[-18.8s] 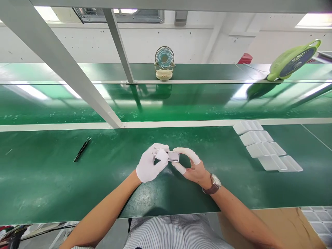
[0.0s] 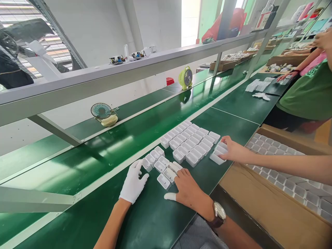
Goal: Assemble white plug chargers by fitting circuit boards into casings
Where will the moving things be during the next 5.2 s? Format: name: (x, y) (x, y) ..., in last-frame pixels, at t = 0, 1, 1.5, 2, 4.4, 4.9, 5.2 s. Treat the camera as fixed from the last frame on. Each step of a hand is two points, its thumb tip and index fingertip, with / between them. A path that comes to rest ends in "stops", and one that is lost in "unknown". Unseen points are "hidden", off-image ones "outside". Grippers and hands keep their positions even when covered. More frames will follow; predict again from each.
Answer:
short row of white casings: (153, 158) (156, 153) (157, 151) (160, 145) (153, 150) stops
bunch of white casings: (168, 174) (168, 174) (168, 174) (168, 174) hidden (155, 162) (155, 162)
left hand: (145, 174)/(143, 160) (156, 159)/(159, 155) (159, 155)/(162, 151) (158, 146)/(160, 146) unknown
right hand: (166, 194)/(175, 185) (186, 186)/(184, 173) (187, 187)/(183, 177) (187, 187)/(183, 179) (189, 183)/(186, 176) (249, 145)/(253, 144) (245, 146)/(249, 147)

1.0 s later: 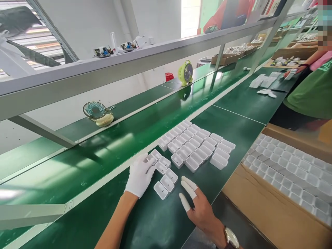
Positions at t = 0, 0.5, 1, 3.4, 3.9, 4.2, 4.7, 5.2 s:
short row of white casings: (153, 158) (154, 155) (157, 148) (150, 153) stops
bunch of white casings: (166, 183) (166, 183) (166, 183) hidden (152, 168) (152, 168) (153, 170) (153, 166)
bunch of white casings: hidden hidden hidden hidden hidden hidden (215, 163) (169, 169)
left hand: (153, 165)/(156, 161) (156, 160)/(159, 155) (155, 151)/(157, 150) unknown
right hand: (185, 196)/(183, 183) (186, 197)/(182, 186) (186, 196)/(182, 188) (189, 194)/(185, 185) (254, 149)/(259, 147) (249, 149)/(254, 150) (229, 179)/(220, 172) (182, 180)/(180, 184)

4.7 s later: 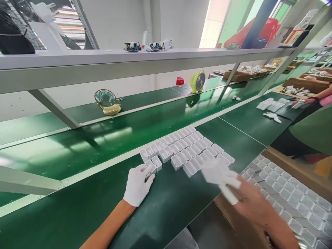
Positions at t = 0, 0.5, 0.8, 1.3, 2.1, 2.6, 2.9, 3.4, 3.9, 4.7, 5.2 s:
bunch of white casings: (151, 166) (153, 162) (158, 158) stops
bunch of white casings: (215, 171) (167, 168) stops
white casing with slot: hidden hidden (146, 166) (163, 194) (162, 201) (149, 185) (143, 172) (148, 165) stops
left hand: (153, 174)/(154, 170) (149, 173)/(151, 170) (148, 172)/(150, 176) (167, 211)/(159, 179) (167, 220)/(154, 178) (150, 193)/(144, 167) (145, 176)/(139, 161) (151, 171)/(145, 170) (152, 169)/(143, 154) (161, 187)/(164, 177) (160, 185)/(163, 176)
right hand: (226, 188)/(219, 180) (178, 181)/(175, 184) (176, 187)/(170, 177) (163, 209)/(166, 178) (162, 217)/(166, 182) (165, 206)/(165, 182) (169, 201)/(164, 190) (171, 198)/(165, 188) (202, 209)/(197, 204) (174, 193)/(170, 181) (171, 191)/(169, 181)

